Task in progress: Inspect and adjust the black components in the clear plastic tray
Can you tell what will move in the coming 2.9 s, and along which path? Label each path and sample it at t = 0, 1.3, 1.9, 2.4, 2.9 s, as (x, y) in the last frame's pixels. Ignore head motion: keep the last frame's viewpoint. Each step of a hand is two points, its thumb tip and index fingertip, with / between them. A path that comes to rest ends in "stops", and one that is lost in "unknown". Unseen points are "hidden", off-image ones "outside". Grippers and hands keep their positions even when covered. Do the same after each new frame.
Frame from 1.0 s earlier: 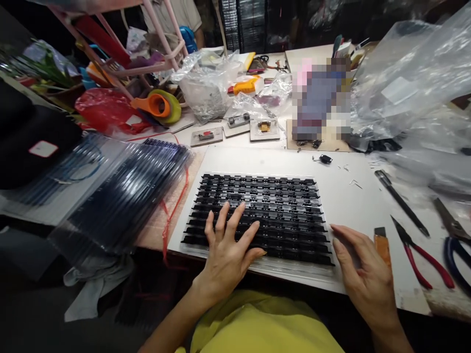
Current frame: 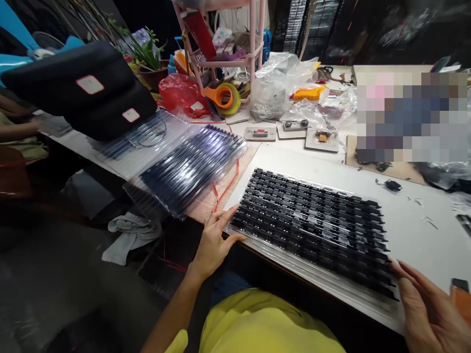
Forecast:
clear tray of black components: (309, 226) (308, 220) (297, 225) (288, 237) (334, 252)
left hand: (243, 233)/(237, 206) (237, 239)/(234, 225) (259, 257)/(251, 229) (284, 185)/(271, 171) (319, 188)/(313, 172)
right hand: (405, 284)/(407, 261) (399, 269)/(397, 247) (379, 227)/(368, 211) (321, 334)/(299, 290) outside/(311, 336)

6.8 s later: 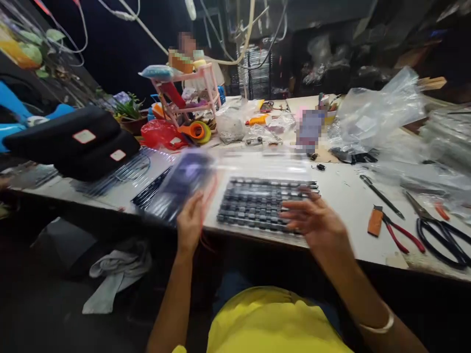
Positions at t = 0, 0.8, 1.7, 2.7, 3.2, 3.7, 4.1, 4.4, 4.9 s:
clear tray of black components: (266, 206) (266, 206) (266, 206) (283, 245) (266, 210) (269, 212) (271, 212) (269, 210) (268, 202)
clear ribbed plastic tray cover: (247, 191) (277, 206) (269, 208) (271, 248) (263, 209) (269, 216) (272, 217) (270, 216) (269, 205)
left hand: (206, 202)/(205, 195) (225, 197)/(227, 190) (264, 203)/(258, 183) (209, 224)/(222, 210) unknown
right hand: (306, 204)/(301, 192) (337, 214)/(340, 200) (285, 209)/(284, 189) (355, 250)/(340, 229) (315, 189)/(317, 196) (295, 199)/(289, 189) (285, 194)/(280, 184) (314, 208)/(313, 193) (316, 199)/(320, 192)

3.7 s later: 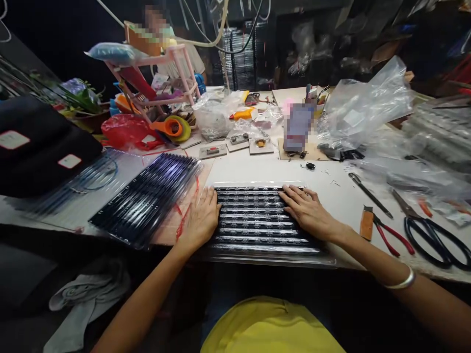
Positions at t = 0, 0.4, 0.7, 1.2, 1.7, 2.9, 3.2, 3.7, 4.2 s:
clear tray of black components: (259, 224) (261, 223) (259, 222) (258, 212) stops
clear ribbed plastic tray cover: (259, 221) (262, 221) (260, 220) (258, 209) (269, 204) (139, 196) stops
left hand: (221, 204)/(218, 192) (230, 204)/(220, 191) (205, 219)/(206, 204) (203, 221)/(205, 209) (197, 219)/(196, 204) (154, 244)/(161, 253) (197, 203)/(201, 203) (213, 183)/(216, 184) (213, 184)/(215, 182)
right hand: (287, 207)/(280, 194) (276, 202)/(270, 189) (307, 216)/(305, 198) (309, 205)/(312, 195) (318, 195)/(323, 172) (324, 208)/(318, 199) (287, 220)/(281, 215) (250, 228)/(251, 231) (253, 224)/(251, 226)

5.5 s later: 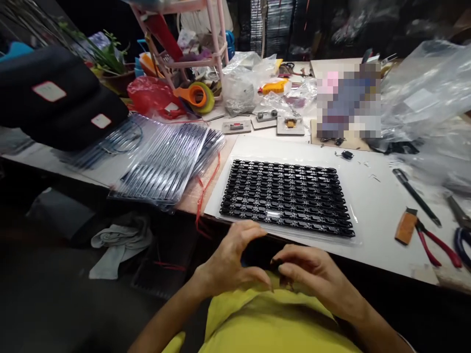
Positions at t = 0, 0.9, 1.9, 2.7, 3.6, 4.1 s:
small black component: (274, 264) (272, 206) hidden hidden hidden hidden
small black component: hidden hidden hidden (304, 204) (307, 250) (303, 264)
left hand: (272, 282)/(264, 234) (230, 222)/(229, 202) (258, 227)/(260, 203) (261, 209)/(272, 195) (306, 257)/(312, 256) (299, 270)/(300, 255)
right hand: (281, 263)/(275, 261) (274, 208)/(272, 213) (297, 200)/(290, 198) (309, 203)/(306, 205) (315, 252)/(305, 259) (309, 260)/(301, 264)

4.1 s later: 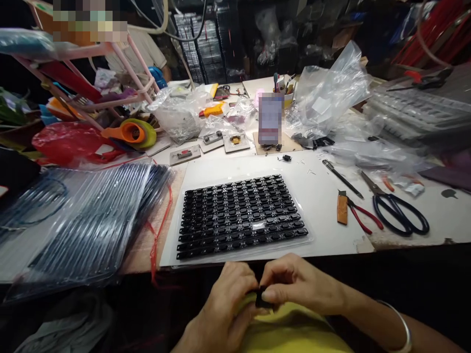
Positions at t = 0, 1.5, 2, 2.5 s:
small black component: (262, 297) (272, 207) hidden hidden
left hand: (261, 306)/(260, 286) (239, 245)/(240, 226) (217, 234)/(218, 215) (198, 227)/(198, 210)
right hand: (263, 294)/(262, 296) (277, 209)/(270, 207) (303, 209)/(298, 199) (305, 216)/(299, 206)

